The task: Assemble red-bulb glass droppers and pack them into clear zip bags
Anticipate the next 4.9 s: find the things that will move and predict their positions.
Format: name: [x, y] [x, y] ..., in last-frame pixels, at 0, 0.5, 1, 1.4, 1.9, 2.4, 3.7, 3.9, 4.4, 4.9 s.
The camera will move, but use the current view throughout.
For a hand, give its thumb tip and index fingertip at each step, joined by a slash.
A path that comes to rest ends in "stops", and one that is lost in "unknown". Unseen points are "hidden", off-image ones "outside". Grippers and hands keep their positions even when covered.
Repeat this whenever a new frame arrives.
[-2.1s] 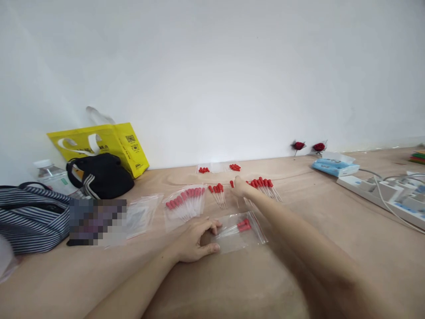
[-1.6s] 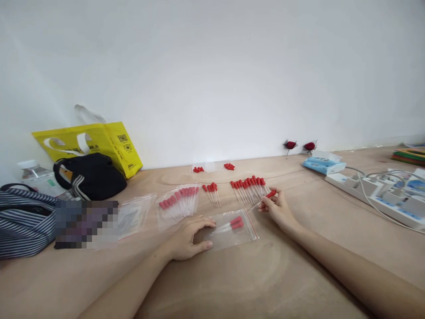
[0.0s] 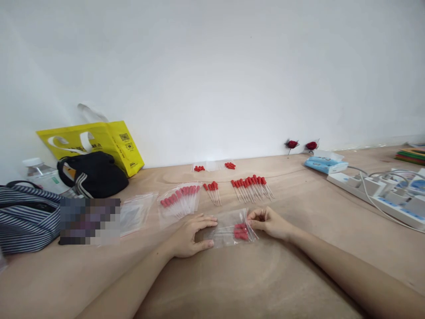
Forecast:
red-bulb glass dropper: hidden hidden hidden [259, 193] [251, 210] [235, 221] [230, 223] stops
red-bulb glass dropper: hidden hidden hidden hidden hidden hidden hidden hidden [244, 183] [259, 201]
left hand: [213, 245]/[220, 226] [213, 246]/[221, 226] [213, 248]/[221, 226] [213, 247]/[221, 226] [213, 246]/[220, 224] [214, 246]/[221, 224] [213, 245]/[215, 231] [211, 245]/[208, 236] [212, 246]/[218, 228] unknown
right hand: [245, 224]/[250, 228] [245, 196]/[244, 197] [231, 188]/[230, 184] [258, 188]/[265, 174] [259, 198]/[262, 199] [243, 219]/[242, 220] [237, 191]/[236, 188] [237, 189]/[239, 185] [245, 187]/[243, 176] [259, 197]/[264, 193]

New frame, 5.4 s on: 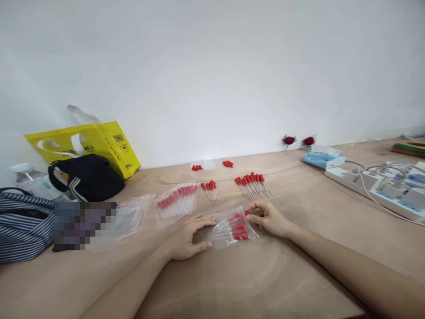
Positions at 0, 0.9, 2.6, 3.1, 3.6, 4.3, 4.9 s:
clear zip bag: [231, 228] [229, 226] [172, 213] stops
red-bulb glass dropper: [240, 217] [226, 220] hidden hidden hidden hidden hidden
small bunch of red-bulb droppers: [211, 191] [211, 191] [211, 191] [211, 191] [210, 189] [227, 185] [237, 188]
right hand: [245, 216]/[247, 215] [243, 215]/[239, 216] [241, 214]/[241, 215] [241, 210]/[241, 212] [208, 191]/[217, 180] [225, 187]/[223, 182] [237, 187]/[239, 185]

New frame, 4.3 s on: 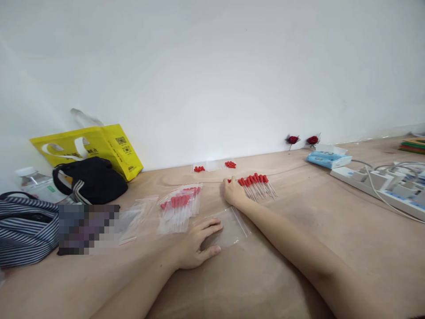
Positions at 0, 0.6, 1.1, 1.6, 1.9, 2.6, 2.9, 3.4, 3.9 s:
clear zip bag: [226, 229] [227, 228] [227, 228] [228, 229] [229, 229] [232, 233] stops
small bunch of red-bulb droppers: [230, 186] [241, 190] [241, 192] [241, 192] [241, 192] hidden hidden hidden hidden
red-bulb glass dropper: hidden hidden [261, 193] [258, 205] [257, 206] [234, 236] stops
red-bulb glass dropper: hidden hidden hidden hidden hidden hidden hidden [242, 187] [264, 199]
left hand: [219, 250]/[225, 228] [219, 249]/[225, 228] [219, 249]/[224, 228] [220, 244]/[226, 230] [220, 247]/[226, 226] [221, 255]/[231, 232] [221, 253]/[231, 232] [216, 257]/[226, 237] [212, 251]/[226, 238]
right hand: [228, 188]/[226, 183] [240, 188]/[243, 186] [258, 190]/[261, 176] [257, 199]/[263, 192] [258, 200]/[262, 196] [244, 233]/[240, 235] [245, 213]/[246, 215] [238, 185]/[242, 188] [267, 184]/[270, 180]

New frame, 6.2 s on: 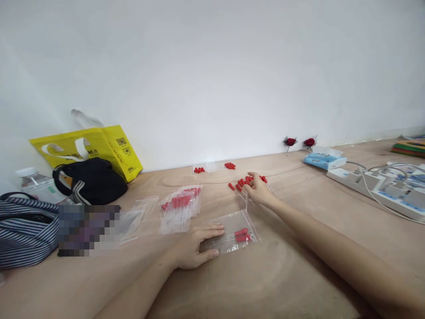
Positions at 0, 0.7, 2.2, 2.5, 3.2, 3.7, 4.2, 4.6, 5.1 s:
red-bulb glass dropper: [247, 191] [244, 217] [233, 231] [233, 231] hidden hidden hidden hidden hidden
red-bulb glass dropper: hidden hidden [241, 184] [265, 198] [235, 224] [231, 227] [231, 227] [231, 227] hidden
red-bulb glass dropper: hidden hidden hidden hidden hidden hidden [239, 183] [269, 197] [246, 212]
left hand: [218, 254]/[227, 234] [218, 254]/[224, 225] [219, 256]/[227, 233] [219, 255]/[226, 231] [219, 254]/[225, 223] [219, 255]/[227, 230] [218, 251]/[221, 224] [219, 247]/[225, 228] [220, 248]/[224, 223]
right hand: [245, 186]/[248, 175] [249, 215]/[253, 212] [241, 187]/[239, 169] [265, 195]/[269, 183] [241, 219]/[241, 223] [244, 193]/[242, 193] [241, 184]/[239, 176] [275, 188]/[275, 188] [256, 202]/[259, 202]

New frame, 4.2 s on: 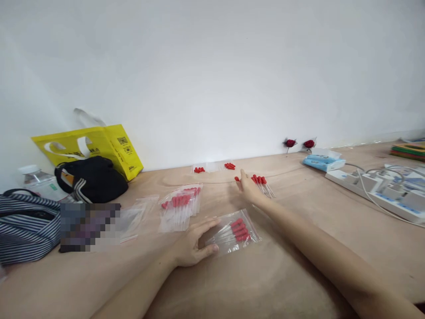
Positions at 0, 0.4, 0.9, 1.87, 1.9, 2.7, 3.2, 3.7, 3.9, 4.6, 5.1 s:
clear zip bag: [234, 231] [235, 232] [234, 230] [232, 229] [232, 229] [225, 216] [209, 196] stops
clear zip bag: hidden hidden hidden hidden hidden hidden hidden [128, 221] [130, 220] [230, 228] [225, 238]
red-bulb glass dropper: [239, 183] [268, 197] [246, 212] [229, 221] [229, 221] hidden hidden hidden hidden hidden hidden
left hand: [217, 249]/[221, 223] [218, 245]/[224, 227] [219, 247]/[224, 222] [219, 247]/[225, 224] [219, 246]/[225, 224] [220, 234]/[235, 232] [220, 202]/[220, 194] [138, 221]/[124, 222] [134, 225]/[133, 232] [222, 237]/[227, 226] [222, 249]/[228, 236]
right hand: [240, 185]/[239, 176] [274, 189]/[275, 188] [255, 202]/[259, 202] [235, 212]/[236, 216] [235, 213]/[235, 216] [248, 210]/[246, 212] [250, 209]/[247, 209] [249, 211]/[247, 214] [249, 212]/[247, 214] [251, 208]/[249, 210] [263, 195]/[261, 194]

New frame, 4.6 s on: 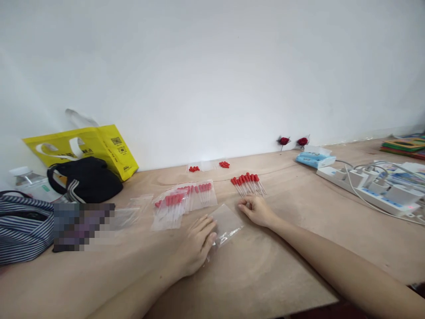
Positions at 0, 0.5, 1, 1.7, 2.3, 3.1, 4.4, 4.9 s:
clear zip bag: [220, 225] [215, 236] [226, 230] [220, 229] [219, 231] [219, 228] [223, 225] [224, 226]
red-bulb glass dropper: hidden hidden hidden [246, 175] [247, 205] [230, 226] [228, 228] [228, 232]
left hand: [212, 234]/[218, 224] [212, 246]/[218, 233] [221, 245]/[230, 231] [218, 250]/[221, 227] [216, 244]/[220, 228] [214, 245]/[219, 226] [210, 246]/[217, 227] [209, 246]/[217, 228]
right hand: [242, 205]/[240, 208] [255, 192]/[253, 192] [246, 184]/[248, 186] [247, 179]/[246, 181] [241, 203]/[248, 192] [236, 213]/[238, 211] [240, 222]/[243, 221] [246, 235]/[243, 230]

